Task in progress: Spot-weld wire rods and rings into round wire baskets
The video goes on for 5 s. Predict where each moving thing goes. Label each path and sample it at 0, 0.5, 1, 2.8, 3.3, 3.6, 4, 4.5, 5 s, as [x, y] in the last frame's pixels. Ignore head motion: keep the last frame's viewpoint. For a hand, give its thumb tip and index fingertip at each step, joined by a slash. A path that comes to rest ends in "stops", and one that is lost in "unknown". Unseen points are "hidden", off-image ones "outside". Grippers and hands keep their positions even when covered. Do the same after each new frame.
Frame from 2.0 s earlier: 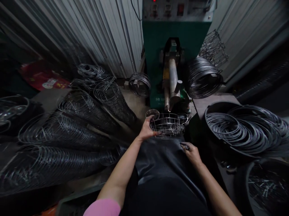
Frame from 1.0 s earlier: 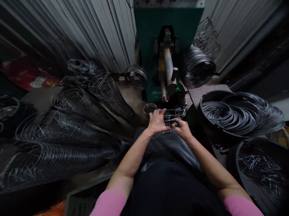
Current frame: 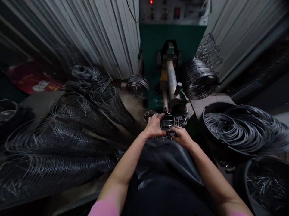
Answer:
round wire basket: [167, 127] [166, 123] [165, 120] [167, 116] [167, 117] [168, 117] [170, 117] [166, 133] [167, 134]
small dark hand tool: [173, 133] [172, 125] [174, 120] [184, 144] [181, 146] [177, 153] [179, 151] [175, 132] [173, 138]
left hand: [165, 133]/[165, 114] [166, 125]/[164, 108] [168, 120]/[163, 104] [167, 116]/[165, 101] [167, 116]/[165, 101] unknown
right hand: [172, 134]/[165, 132] [171, 126]/[166, 124] [172, 120]/[170, 115] [180, 143]/[180, 142] [177, 146]/[176, 146] [175, 153]/[173, 152] [176, 152]/[174, 152] [173, 137]/[172, 131] [170, 139]/[166, 135]

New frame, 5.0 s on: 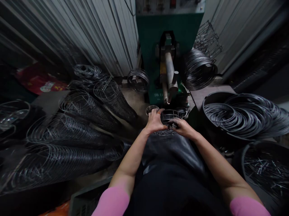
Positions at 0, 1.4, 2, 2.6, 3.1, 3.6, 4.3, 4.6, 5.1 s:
round wire basket: [168, 122] [167, 113] [167, 110] [168, 106] [165, 108] [166, 118] [167, 118] [167, 117] [167, 113]
small dark hand tool: [173, 125] [174, 113] [183, 116] [185, 129] [186, 128] [181, 125] [174, 123] [173, 121] [173, 113]
left hand: [167, 127]/[165, 110] [167, 116]/[166, 105] [168, 111]/[165, 101] [166, 106]/[163, 97] [160, 111]/[151, 102] [163, 126]/[158, 108] [167, 125]/[163, 108] [167, 122]/[164, 106] [167, 115]/[164, 100]
right hand: [171, 127]/[166, 123] [170, 113]/[167, 113] [176, 116]/[178, 114] [183, 125]/[184, 125] [184, 124]/[183, 124] [177, 129]/[176, 126] [170, 125]/[166, 122] [169, 121]/[166, 120] [169, 113]/[167, 114]

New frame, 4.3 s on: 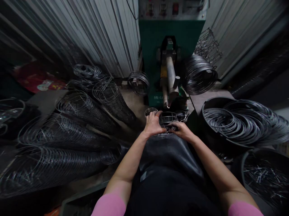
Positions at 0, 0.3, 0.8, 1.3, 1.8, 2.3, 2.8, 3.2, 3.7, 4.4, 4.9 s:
round wire basket: [166, 123] [166, 121] [166, 117] [166, 115] [166, 111] [169, 117] [168, 118] [166, 117] [165, 117] [111, 151] [106, 151]
round wire grid basket frame: hidden hidden hidden hidden hidden hidden hidden hidden hidden [153, 121] [146, 126]
small dark hand tool: [173, 128] [173, 125] [173, 117] [173, 115] [179, 119] [186, 143] [188, 141] [176, 103] [176, 99] [168, 114] [160, 120]
left hand: [166, 129]/[163, 112] [166, 127]/[164, 110] [166, 120]/[164, 104] [167, 116]/[162, 101] [166, 111]/[160, 98] [167, 117]/[162, 102] [169, 120]/[163, 104] [164, 103]/[160, 107] [152, 112]/[153, 111] [107, 142]/[110, 141] [115, 154]/[113, 154]
right hand: [169, 130]/[166, 127] [169, 126]/[166, 125] [169, 118]/[167, 118] [171, 115]/[167, 114] [174, 117]/[172, 116] [179, 141]/[179, 142] [182, 139]/[181, 140] [171, 104]/[170, 105] [173, 100]/[174, 102] [161, 115]/[163, 117] [152, 123]/[156, 123]

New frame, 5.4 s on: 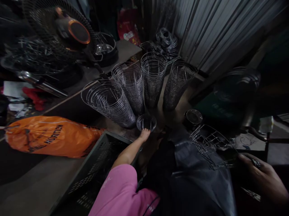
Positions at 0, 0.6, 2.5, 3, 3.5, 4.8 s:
round wire grid basket frame: [213, 146] [217, 151] [204, 171] [202, 167] [204, 170] [209, 172]
small dark hand tool: [255, 163] [266, 177] hidden hidden hidden hidden
left hand: [148, 133]/[149, 132] [159, 131]/[158, 129] [208, 156]/[205, 148] [203, 154]/[201, 147] [209, 156]/[206, 150] [225, 112]/[226, 110]
right hand: [238, 157]/[237, 157] [248, 167]/[246, 168] outside outside outside unknown

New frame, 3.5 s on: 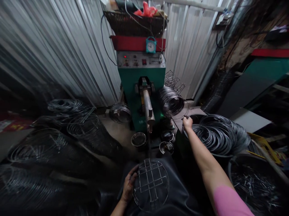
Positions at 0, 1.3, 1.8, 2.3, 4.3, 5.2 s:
large wire ring: [180, 110] hidden hidden hidden [151, 187] [151, 188]
small wire ring: hidden [121, 116] [116, 121] [106, 176] [118, 197] [118, 200]
left hand: [136, 174]/[139, 167] [128, 129]/[130, 126] [122, 128]/[122, 125] [109, 162]/[111, 159] outside/[133, 179] outside/[135, 180]

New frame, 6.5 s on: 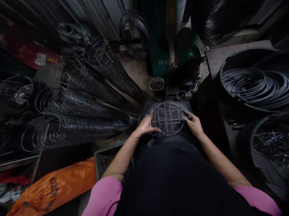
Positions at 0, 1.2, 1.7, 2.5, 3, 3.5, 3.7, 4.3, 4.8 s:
round wire grid basket frame: [168, 118] [169, 120] [169, 118] [168, 117] [168, 118] [168, 118] [168, 119] [164, 109] [172, 92]
small dark hand tool: [188, 116] hidden [187, 111] [190, 114] [196, 102] [196, 105] [197, 107] [204, 109] [184, 90]
large wire ring: [168, 120] [169, 122] [169, 119] [168, 119] [168, 120] [168, 120] [168, 120] [164, 111] [172, 93]
small wire ring: [147, 119] [168, 102] [168, 116] [168, 116] [168, 117] [168, 116] [168, 118] [164, 108] [172, 90]
left hand: [161, 131]/[153, 109] [151, 104]/[150, 96] [156, 113]/[155, 107] [164, 130]/[154, 108] [161, 121]/[152, 105] [176, 99]/[170, 103] [171, 106]/[168, 106] [161, 116]/[162, 96] [172, 100]/[172, 83]

